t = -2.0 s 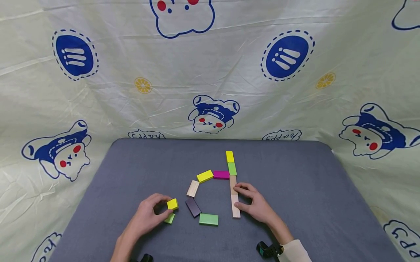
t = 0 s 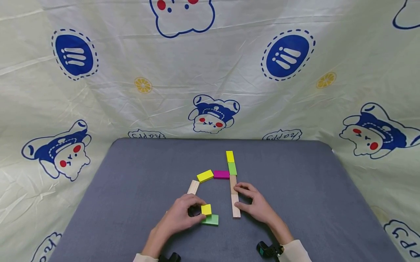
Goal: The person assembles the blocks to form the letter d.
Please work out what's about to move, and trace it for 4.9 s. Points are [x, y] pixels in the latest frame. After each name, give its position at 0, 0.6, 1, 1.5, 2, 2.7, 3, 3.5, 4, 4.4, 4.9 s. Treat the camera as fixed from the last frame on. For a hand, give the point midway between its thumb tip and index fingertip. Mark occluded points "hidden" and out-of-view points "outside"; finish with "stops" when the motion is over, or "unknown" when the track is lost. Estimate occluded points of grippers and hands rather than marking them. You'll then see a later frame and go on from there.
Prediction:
small yellow square block: [206, 210] [217, 215] [219, 214] [223, 218] [225, 221] stops
left hand: [213, 210] [224, 214] [226, 214] [231, 217] [233, 220] [232, 221] [232, 222] [231, 222] [231, 221] [228, 218] [209, 209]

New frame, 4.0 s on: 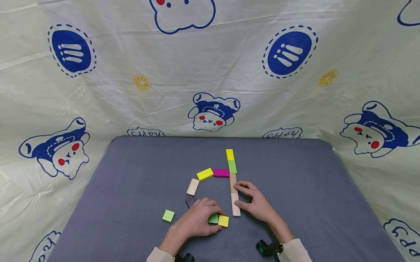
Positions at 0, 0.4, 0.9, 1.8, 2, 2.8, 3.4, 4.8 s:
small light green square block: [169, 216] [169, 216] [169, 216] [169, 216] [169, 216] [169, 215] [173, 211] [193, 208]
left hand: [231, 220] [228, 217] [209, 207] [183, 209] [182, 210] [179, 214] [183, 211] [202, 209]

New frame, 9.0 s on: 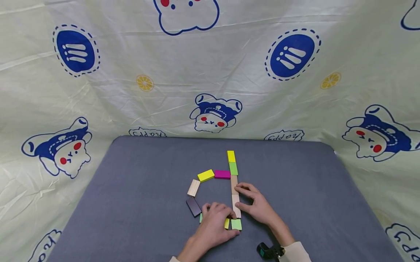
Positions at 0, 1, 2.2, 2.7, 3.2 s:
left hand: [245, 223] [243, 224] [241, 223] [241, 223] [241, 215]

